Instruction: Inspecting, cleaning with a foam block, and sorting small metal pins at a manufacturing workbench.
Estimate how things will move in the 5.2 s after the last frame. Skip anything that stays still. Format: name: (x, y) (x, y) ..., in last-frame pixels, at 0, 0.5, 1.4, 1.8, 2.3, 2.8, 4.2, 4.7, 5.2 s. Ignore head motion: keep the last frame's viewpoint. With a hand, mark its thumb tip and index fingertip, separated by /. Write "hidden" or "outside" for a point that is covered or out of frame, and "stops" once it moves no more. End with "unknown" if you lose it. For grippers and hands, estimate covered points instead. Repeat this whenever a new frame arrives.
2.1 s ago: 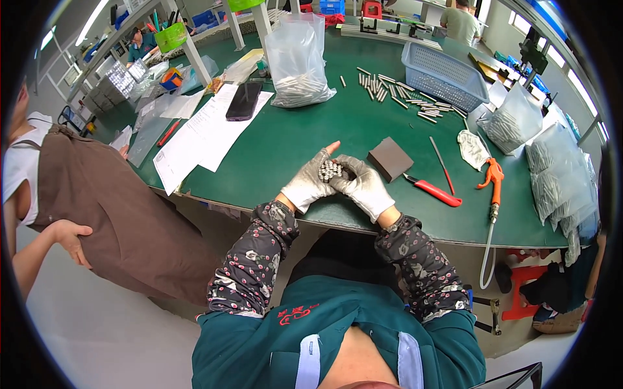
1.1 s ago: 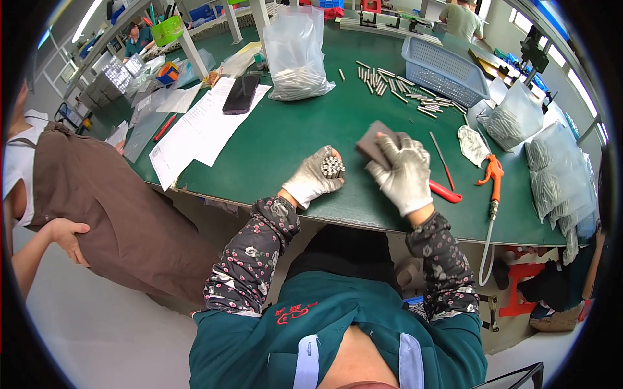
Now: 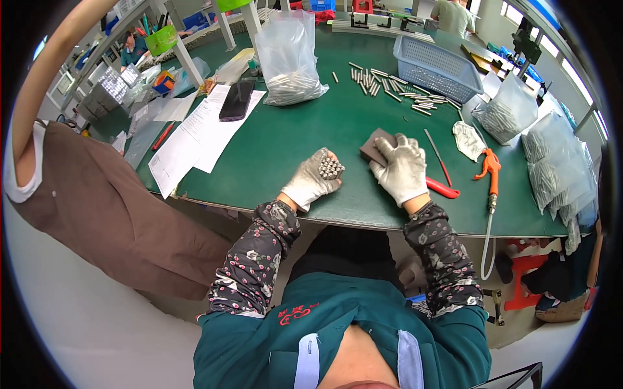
dark gray foam block: (380, 148) (382, 151) (382, 151) (382, 151) (358, 157) (369, 148) (361, 149) stops
left hand: (340, 186)/(334, 165) (353, 187)/(349, 150) (348, 187)/(348, 150) (348, 188)/(348, 149) (349, 187)/(348, 157) (349, 186)/(344, 165) stops
right hand: (375, 163)/(381, 141) (347, 175)/(348, 160) (343, 172)/(343, 159) (355, 164)/(357, 150) (352, 179)/(354, 152) (355, 165)/(358, 146) (354, 162)/(356, 143) (360, 155)/(363, 136) (353, 161)/(354, 140)

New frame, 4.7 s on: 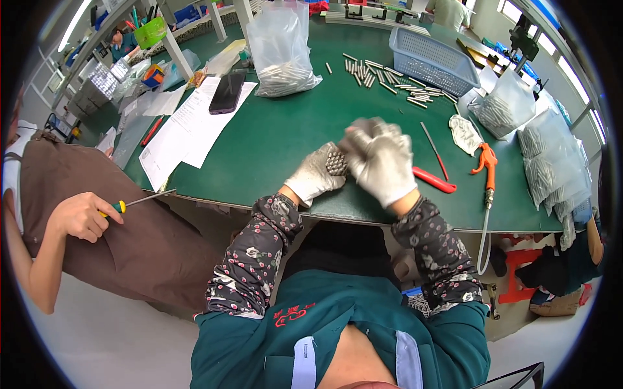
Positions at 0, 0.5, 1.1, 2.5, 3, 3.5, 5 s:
dark gray foam block: (361, 140) (357, 139) (390, 147) stops
left hand: (345, 179)/(342, 155) (346, 180)/(345, 157) (344, 185)/(340, 161) (345, 181)/(341, 150) (344, 184)/(344, 151) (343, 187)/(340, 140) (342, 183)/(342, 143)
right hand: (358, 147)/(360, 128) (351, 153)/(351, 132) (342, 171)/(344, 153) (335, 170)/(338, 150) stops

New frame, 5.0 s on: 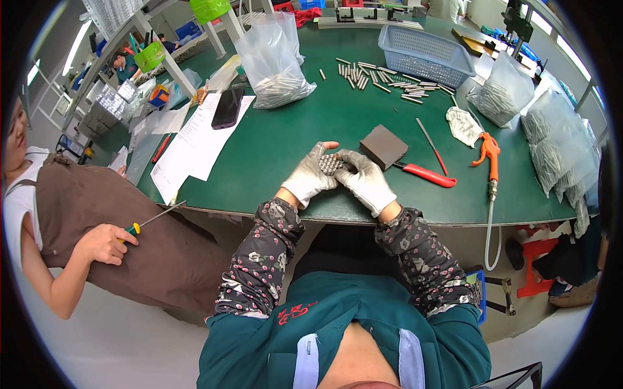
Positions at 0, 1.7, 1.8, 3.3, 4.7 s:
dark gray foam block: (384, 147) (373, 138) (357, 149) (397, 148) (397, 148)
left hand: (341, 186)/(339, 146) (344, 183)/(339, 162) (342, 184)/(338, 164) (341, 189)/(338, 147) (338, 184)/(330, 139)

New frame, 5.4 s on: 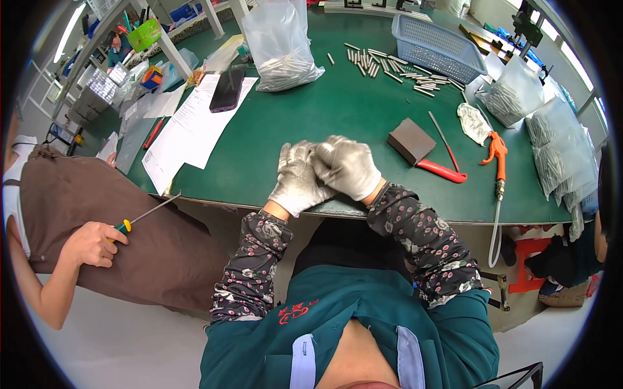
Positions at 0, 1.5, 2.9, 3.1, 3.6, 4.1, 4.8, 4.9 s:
bundle of small metal pins: hidden (356, 133) (357, 137) (355, 135) (359, 150) (335, 151) (320, 145) (320, 145)
left hand: (338, 190)/(319, 145) (374, 143)/(364, 124) (388, 142)/(370, 114) (375, 129)/(370, 121) (356, 136)/(353, 115) (359, 166)/(354, 137) (332, 161)/(329, 135) (332, 160)/(328, 135)
right hand: (317, 157)/(323, 155) (347, 123)/(341, 120) (358, 126)/(349, 124) (358, 122)/(348, 119) (358, 120)/(354, 125) (325, 155)/(331, 128) (346, 140)/(339, 132) (344, 140)/(338, 133)

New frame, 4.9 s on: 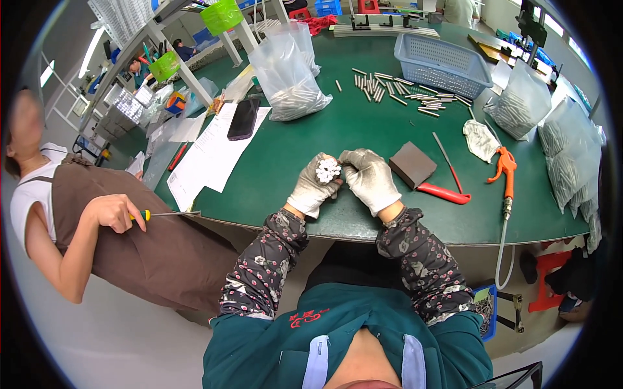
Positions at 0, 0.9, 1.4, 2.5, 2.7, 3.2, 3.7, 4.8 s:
red-handled utility knife: (442, 194) (442, 194) (442, 194) (442, 194) (442, 194) (442, 194) (442, 194) (366, 186)
right hand: (348, 166)/(342, 160) (347, 167)/(342, 161) (345, 166)/(341, 162) (332, 162)/(337, 162) (335, 160)/(336, 161) (335, 160)/(337, 160) (456, 146)/(457, 143) (366, 192)/(355, 174)

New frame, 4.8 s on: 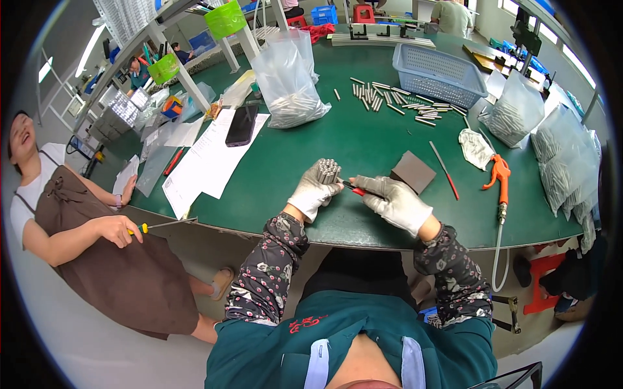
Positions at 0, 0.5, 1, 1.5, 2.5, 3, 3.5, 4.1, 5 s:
red-handled utility knife: (366, 194) (359, 190) (357, 190) (356, 189) (358, 190) (373, 176) (449, 178) (463, 204) (463, 204)
right hand: (366, 199)/(355, 181) (356, 194)/(348, 182) (355, 194)/(347, 184) (358, 194)/(349, 177) (358, 194)/(350, 180) (378, 185)/(372, 167) (453, 187)/(451, 172) (415, 192)/(418, 173) (310, 157)/(312, 164)

